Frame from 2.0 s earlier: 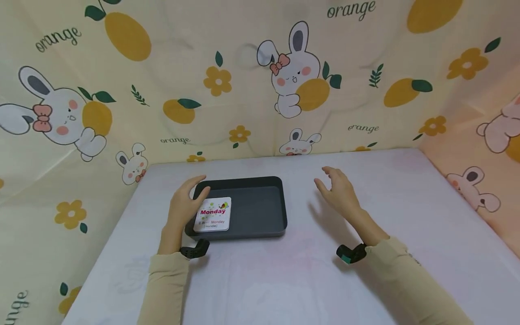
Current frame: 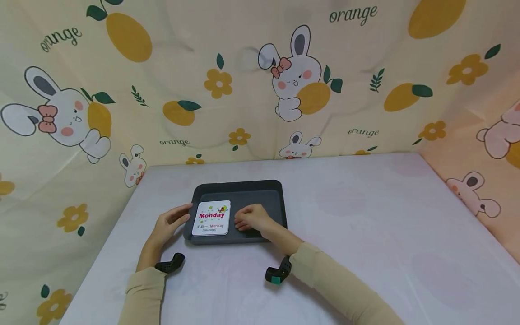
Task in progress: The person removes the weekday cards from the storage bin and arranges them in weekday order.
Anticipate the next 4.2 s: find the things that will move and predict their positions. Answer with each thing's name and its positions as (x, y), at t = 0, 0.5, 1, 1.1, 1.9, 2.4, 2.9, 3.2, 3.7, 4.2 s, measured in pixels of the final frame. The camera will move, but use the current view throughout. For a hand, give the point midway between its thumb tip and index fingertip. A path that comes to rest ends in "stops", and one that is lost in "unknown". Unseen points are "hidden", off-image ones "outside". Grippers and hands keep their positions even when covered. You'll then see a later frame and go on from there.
white Monday card: (211, 218) (211, 218) (211, 218) (211, 218) (211, 218) (212, 218) (213, 218) (215, 215) (227, 207) (244, 199)
right hand: (240, 216) (236, 217) (233, 219) (233, 219) (230, 219) (232, 217) (234, 216) (236, 214) (248, 206) (264, 197)

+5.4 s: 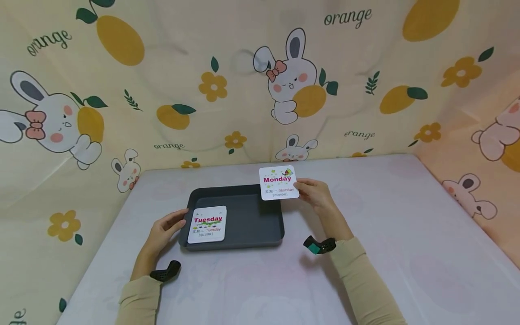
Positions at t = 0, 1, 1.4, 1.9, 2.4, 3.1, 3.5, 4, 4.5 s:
white Monday card: (279, 182) (298, 184) (297, 186) (297, 188) stops
right hand: (299, 182) (318, 184) (318, 186) (317, 186) (318, 187) (321, 188) (311, 191) (296, 197) (271, 206)

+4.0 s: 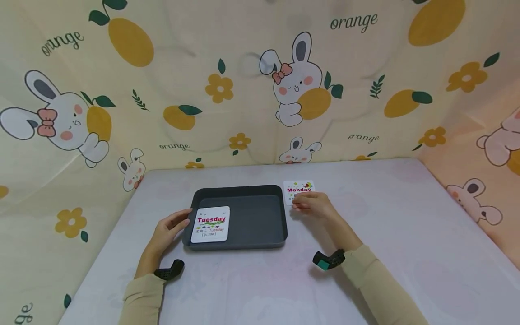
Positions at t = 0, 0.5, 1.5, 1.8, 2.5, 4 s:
right hand: (299, 198) (275, 207) (240, 218) (237, 221) (234, 224) (234, 224)

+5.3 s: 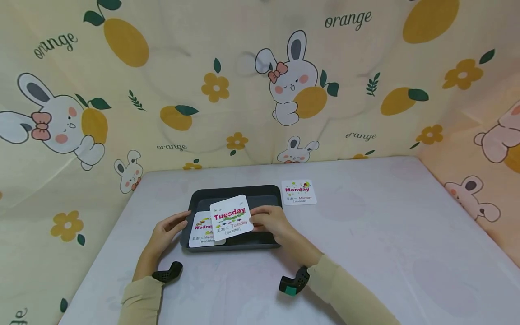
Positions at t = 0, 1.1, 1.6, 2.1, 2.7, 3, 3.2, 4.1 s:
white Tuesday card: (231, 218) (258, 205) (269, 200) (279, 197) (292, 191) (299, 188) (303, 187) (316, 185)
right hand: (254, 217) (281, 204) (293, 201) (302, 198) (315, 192) (321, 190) (325, 189) (338, 187)

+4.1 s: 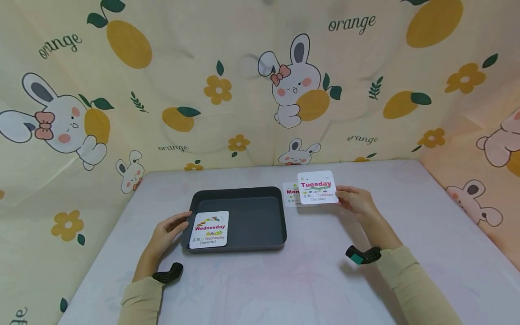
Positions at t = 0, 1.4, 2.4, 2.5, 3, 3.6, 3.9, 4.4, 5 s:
white Tuesday card: (318, 187) (337, 189) stops
right hand: (340, 190) (359, 192) (361, 193) (361, 193) (360, 193) (363, 194) (362, 194) (351, 196) (332, 202)

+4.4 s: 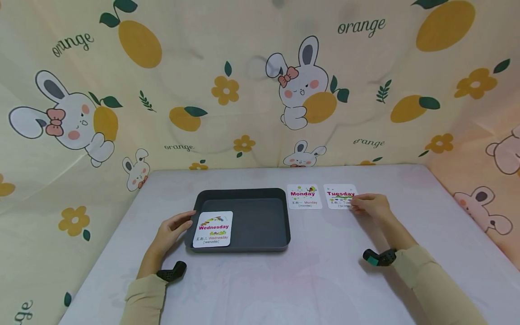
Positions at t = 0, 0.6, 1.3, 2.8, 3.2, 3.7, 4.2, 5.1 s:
right hand: (356, 200) (337, 205) (316, 215) (268, 229) (255, 232) (245, 234) (239, 232) (233, 230)

